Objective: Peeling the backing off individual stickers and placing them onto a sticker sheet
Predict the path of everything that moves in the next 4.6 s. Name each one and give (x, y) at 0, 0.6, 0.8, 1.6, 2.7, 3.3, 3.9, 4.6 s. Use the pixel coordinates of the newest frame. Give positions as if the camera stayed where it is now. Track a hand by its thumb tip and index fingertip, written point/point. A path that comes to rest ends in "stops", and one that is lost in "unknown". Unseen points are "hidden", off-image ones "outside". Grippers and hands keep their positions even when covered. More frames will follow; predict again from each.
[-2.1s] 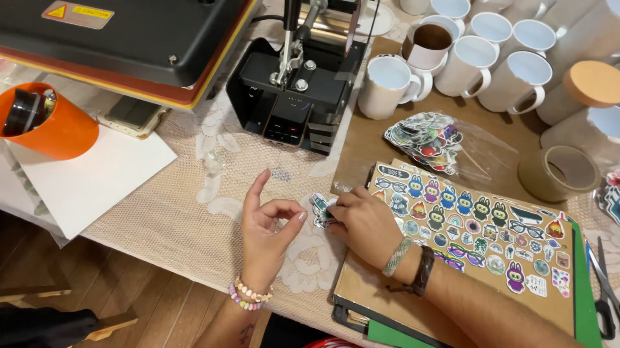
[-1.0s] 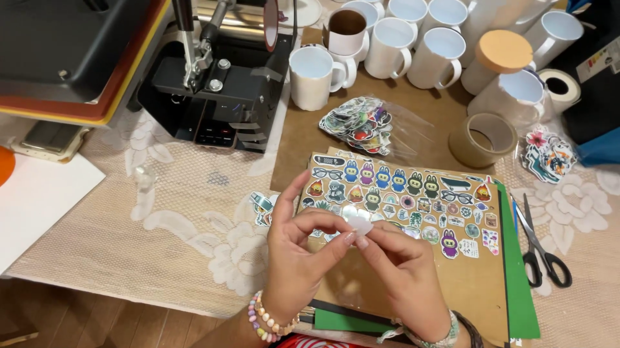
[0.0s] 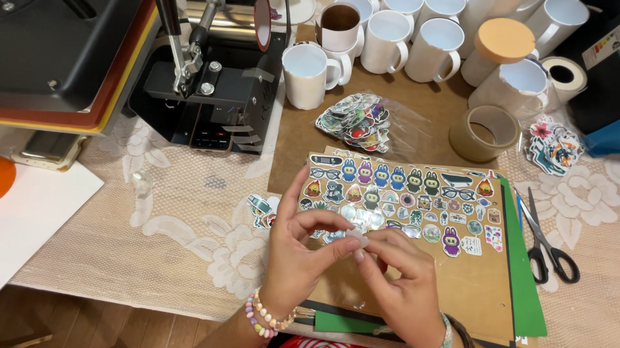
black-handled scissors: (542, 242) (542, 242) (542, 242) (542, 242) (542, 242) (547, 250) (494, 302) (442, 287)
green plant sticker: (356, 237) (433, 266) stops
strip of clear tape: hidden hidden hidden (359, 251) (387, 239) (422, 227) (450, 228) (436, 214)
left hand: (361, 241)/(308, 169) (349, 243)/(346, 213) (354, 249)/(357, 234) (354, 264)/(358, 250) (379, 243)/(375, 242) (411, 230)/(408, 223) (432, 231)/(443, 223) (421, 216)/(424, 210)
right hand: (358, 251)/(351, 245) (444, 284)/(443, 276) (446, 282)/(453, 268) (366, 254)/(366, 256) (468, 238)/(474, 251) (543, 272)/(556, 250) (450, 323)/(469, 290) (403, 294)/(419, 284)

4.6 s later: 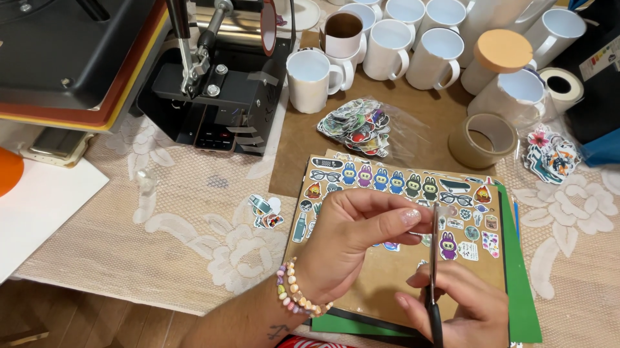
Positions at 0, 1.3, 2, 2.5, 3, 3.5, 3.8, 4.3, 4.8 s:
black-handled scissors: (432, 285) (429, 268) (517, 274) (535, 266) stops
small red and black sticker: hidden hidden hidden hidden (274, 219) (277, 218) (311, 246) (341, 240) (352, 240)
strip of clear tape: (429, 215) (408, 210) hidden hidden hidden hidden hidden hidden hidden
left hand: (415, 217)/(418, 212) (402, 210)/(421, 156) (367, 195)/(318, 115) (251, 214)/(206, 162) (248, 235)/(212, 185) (257, 236)/(227, 182) (301, 247)/(270, 182) (332, 241)/(290, 178) (344, 239)/(305, 173)
right hand: (397, 295)/(413, 286) (428, 262)/(428, 263) (509, 290)/(516, 267) (499, 256)/(502, 237) (281, 226)/(284, 214) (287, 221)/(291, 219) (332, 260)/(320, 247) (345, 257)/(347, 250) (360, 247)/(356, 250)

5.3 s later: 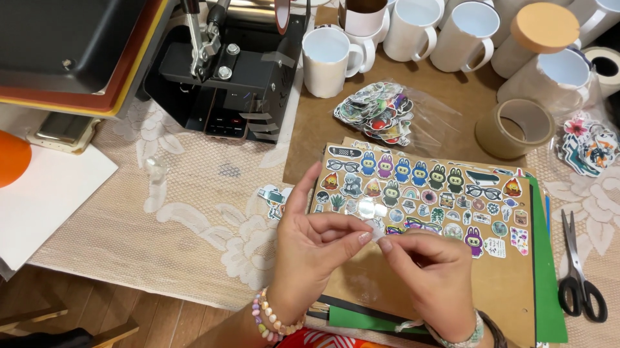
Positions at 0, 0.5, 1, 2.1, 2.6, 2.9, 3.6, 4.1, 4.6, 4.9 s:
small red and black sticker: (376, 232) (378, 239) (378, 242) (386, 260) (375, 277) (382, 273) (382, 273) (382, 273) (382, 277) (383, 295)
left hand: (369, 237)/(319, 166) (371, 238)/(321, 166) (372, 239)/(316, 164) (371, 328)/(386, 279) (385, 296)/outside (388, 306)/(357, 293) (375, 272)/(364, 309) (366, 267)/(388, 241) (376, 275)/(385, 245) (376, 310)/(387, 285)
right hand: (383, 243)/(379, 244) (379, 245)/(376, 251) (377, 247)/(375, 255) (394, 260)/(394, 269) (382, 274)/(400, 290) (399, 285)/(396, 289) (409, 279)/(404, 288) (390, 283)/(396, 244) (389, 281)/(391, 246) (398, 279)/(404, 246)

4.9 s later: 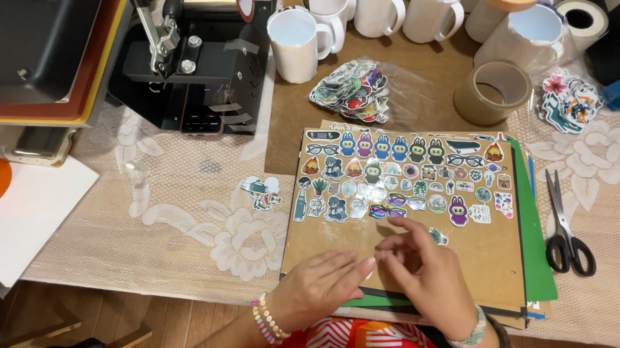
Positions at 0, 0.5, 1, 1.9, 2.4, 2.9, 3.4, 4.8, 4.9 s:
small red and black sticker: (369, 274) (360, 284) (380, 246) (389, 210) (390, 209) (390, 210) (390, 213) (445, 238) (444, 238)
left hand: (365, 289)/(370, 263) (370, 317)/(381, 311) (385, 284)/(387, 271) (378, 211)/(334, 156) (381, 209)/(336, 156) (380, 210)/(337, 157) (384, 214)/(337, 158) (365, 235)/(371, 216) (369, 240)/(376, 223)
right hand: (384, 257)/(388, 224) (382, 265)/(385, 232) (389, 250)/(396, 217) (400, 220)/(396, 216) (397, 221)/(398, 220) (398, 218)/(398, 218) (399, 216)/(400, 215) (453, 252)/(446, 243) (442, 257)/(442, 244)

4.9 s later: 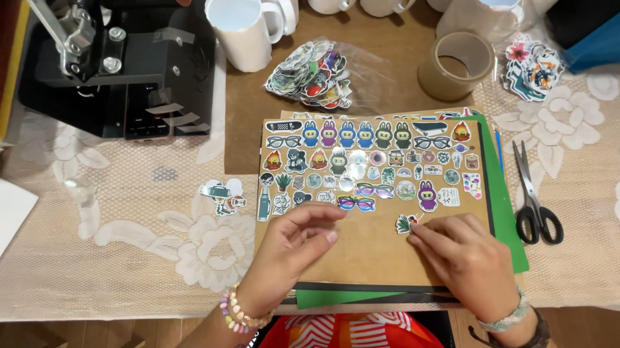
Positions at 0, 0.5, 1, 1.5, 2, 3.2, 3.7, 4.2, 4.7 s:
black-handled scissors: (532, 199) (532, 199) (532, 199) (532, 199) (531, 197) (411, 268) (412, 258) (411, 260) (408, 233)
strip of clear tape: hidden (361, 224) (367, 236) (376, 229) (371, 205) (409, 184) (410, 178) (409, 177) (349, 175)
left hand: (336, 235)/(343, 216) (345, 247)/(354, 226) (338, 237)/(336, 202) (361, 231)/(362, 226) (358, 208)/(356, 207) (393, 192)/(406, 182) (393, 184)/(405, 175) (394, 183)/(404, 174) (343, 180)/(325, 98)
right hand: (414, 240)/(414, 227) (370, 236)/(366, 221) (372, 231)/(375, 234) (390, 234)/(390, 232) (517, 195)/(531, 170) (377, 280)/(393, 250) (379, 264)/(396, 249) (381, 253)/(397, 246) (439, 213)/(428, 207)

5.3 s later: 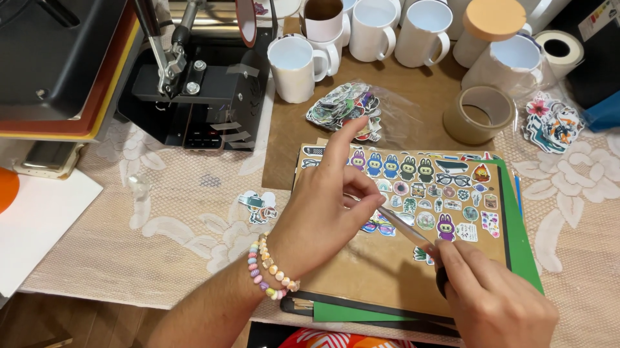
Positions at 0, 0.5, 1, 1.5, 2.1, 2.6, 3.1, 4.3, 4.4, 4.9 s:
black-handled scissors: (429, 249) (542, 251) (538, 235) stops
small white-backed sticker: hidden hidden hidden hidden (279, 203) (302, 201) (315, 201) (317, 212) (318, 215) (329, 217)
left hand: (379, 201)/(369, 121) (355, 188)/(308, 108) (247, 211)/(205, 159) (225, 236)/(185, 192) (250, 229)/(208, 180) (290, 203)/(233, 151) (309, 205)/(255, 152) (315, 217)/(266, 150) (315, 217)/(272, 153) (322, 218)/(286, 152)
right hand: (444, 250)/(443, 237) (544, 274)/(535, 244) (534, 216)/(535, 197) (274, 224)/(268, 214) (285, 204)/(288, 207) (315, 203)/(314, 209) (323, 209)/(326, 215) (324, 224)/(327, 228) (323, 224)/(325, 227) (343, 224)/(339, 226)

